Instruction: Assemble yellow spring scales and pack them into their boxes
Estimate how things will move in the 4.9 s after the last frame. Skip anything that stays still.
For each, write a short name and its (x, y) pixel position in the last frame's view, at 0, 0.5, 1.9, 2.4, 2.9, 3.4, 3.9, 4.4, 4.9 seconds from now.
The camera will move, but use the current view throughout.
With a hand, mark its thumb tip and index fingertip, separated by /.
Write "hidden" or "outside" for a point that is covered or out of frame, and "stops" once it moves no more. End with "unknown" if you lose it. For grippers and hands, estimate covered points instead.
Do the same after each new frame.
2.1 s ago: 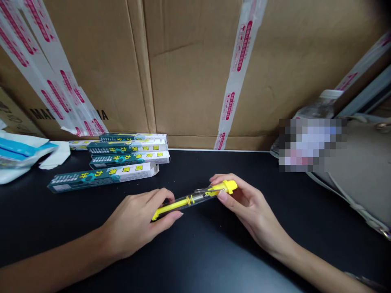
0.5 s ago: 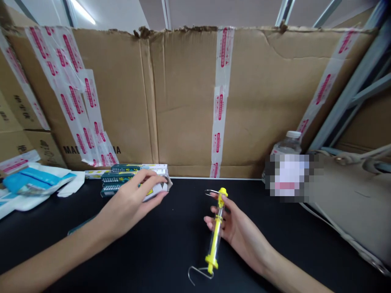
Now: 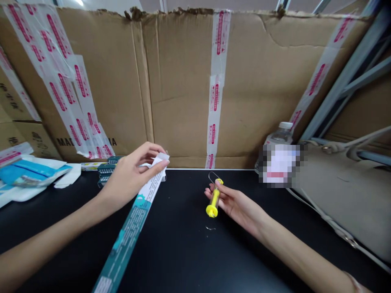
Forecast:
yellow spring scale: (215, 198) (215, 200) (207, 205) (211, 216) (217, 219) (215, 225) (213, 204) (219, 179) (220, 177)
long teal and white box: (136, 220) (156, 229) (167, 233) (165, 215) (168, 181) (171, 190) (158, 170) (150, 192) (149, 198)
left hand: (168, 162)/(165, 157) (172, 180)/(170, 179) (181, 213)/(186, 208) (168, 170)/(167, 164) (149, 155)/(144, 150) (163, 162)/(155, 153) (165, 179)/(184, 171) (167, 197)/(190, 200) (167, 206)/(196, 205)
right hand: (213, 183)/(212, 184) (213, 185)/(210, 183) (212, 186)/(209, 173) (209, 195)/(202, 183) (192, 218)/(191, 193) (194, 220)/(190, 199) (216, 178)/(208, 172) (234, 166)/(231, 156) (235, 168)/(232, 157)

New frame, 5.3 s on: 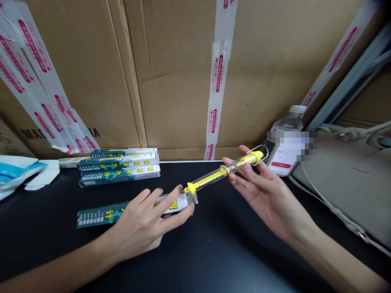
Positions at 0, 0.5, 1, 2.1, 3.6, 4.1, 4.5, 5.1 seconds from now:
yellow spring scale: (224, 172) (226, 178) (222, 175) (224, 172) (223, 173) (233, 175) (227, 178) (238, 178)
long teal and white box: (133, 210) (134, 209) (133, 210) (133, 207) (132, 200) (132, 200) (132, 205) (132, 205)
left hand: (157, 212)/(192, 206) (160, 213)/(191, 206) (154, 212)/(191, 207) (151, 207)/(189, 207) (152, 203)/(184, 195) (148, 202)/(184, 197) (151, 202)/(189, 201) (156, 199)/(187, 205)
right hand: (241, 164)/(241, 144) (241, 164)/(250, 148) (237, 167)/(238, 156) (237, 168)/(247, 149) (238, 171)/(242, 163) (243, 169)/(247, 167) (238, 173)/(241, 169) (241, 177)/(257, 166)

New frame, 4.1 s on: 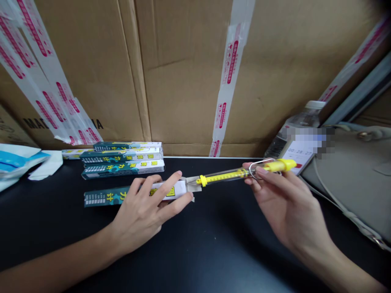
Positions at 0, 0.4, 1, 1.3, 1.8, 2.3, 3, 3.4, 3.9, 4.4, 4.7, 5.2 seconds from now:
yellow spring scale: (244, 173) (238, 176) (251, 175) (249, 181) (221, 186) (211, 192) (209, 192) (211, 193) (208, 194) (205, 200) (205, 206) (202, 210)
long teal and white box: (136, 195) (136, 199) (136, 199) (136, 200) (139, 200) (141, 202) (141, 203) (141, 204) (141, 203) (143, 203) (145, 202) (146, 204)
left hand: (152, 197)/(189, 193) (155, 198)/(195, 198) (160, 194)/(192, 202) (161, 195)/(193, 203) (165, 196)/(197, 206) (173, 200)/(201, 208) (173, 203)/(201, 211) (173, 204)/(203, 213) (171, 202)/(203, 213) (171, 206)/(202, 218) (171, 207)/(199, 216) (170, 210)/(191, 202)
right hand: (257, 166)/(261, 164) (251, 171)/(253, 166) (255, 175)/(273, 164) (250, 182)/(269, 169) (232, 187)/(239, 174) (222, 187)/(214, 186) (209, 201)/(211, 183) (207, 199)/(214, 183) (217, 196)/(208, 183) (207, 207)/(206, 199) (207, 213)/(204, 203) (207, 212)/(206, 214)

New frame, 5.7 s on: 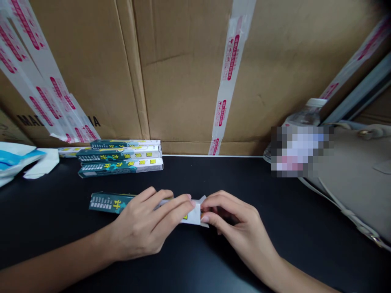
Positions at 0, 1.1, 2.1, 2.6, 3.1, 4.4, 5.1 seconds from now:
long teal and white box: (145, 208) (145, 209) (139, 209) (141, 208) (147, 204) (177, 191) (205, 178)
left hand: (173, 212)/(191, 204) (175, 214)/(189, 207) (167, 211)/(197, 202) (170, 211)/(190, 196) (174, 210)/(192, 199) (179, 201)/(177, 173) (178, 201)/(178, 185)
right hand: (202, 213)/(200, 215) (202, 217)/(202, 209) (203, 212)/(200, 188) (196, 211)/(193, 198) (201, 212)/(198, 204) (217, 178)/(218, 172) (251, 158)/(251, 149)

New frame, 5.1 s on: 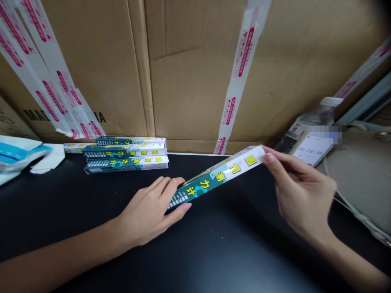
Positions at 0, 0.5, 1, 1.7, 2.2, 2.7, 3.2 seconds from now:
long teal and white box: (213, 177) (205, 175) (170, 163) (132, 153) (128, 156) (124, 158) (124, 158)
left hand: (186, 200)/(184, 184) (179, 191)/(182, 172) (144, 163)/(149, 148) (108, 154)/(105, 143) (103, 154)/(90, 134) (116, 184)/(119, 180) (127, 199)/(134, 180)
right hand: (264, 158)/(263, 148) (252, 162)/(257, 162) (221, 184)/(215, 172) (183, 173)/(175, 149) (189, 160)/(184, 146) (164, 264)/(157, 207) (242, 230)/(218, 201)

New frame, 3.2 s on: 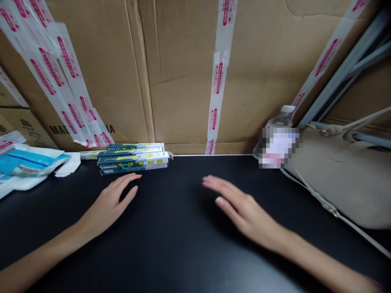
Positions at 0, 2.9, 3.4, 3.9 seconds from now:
left hand: (138, 188)/(142, 176) (89, 154)/(98, 159) unknown

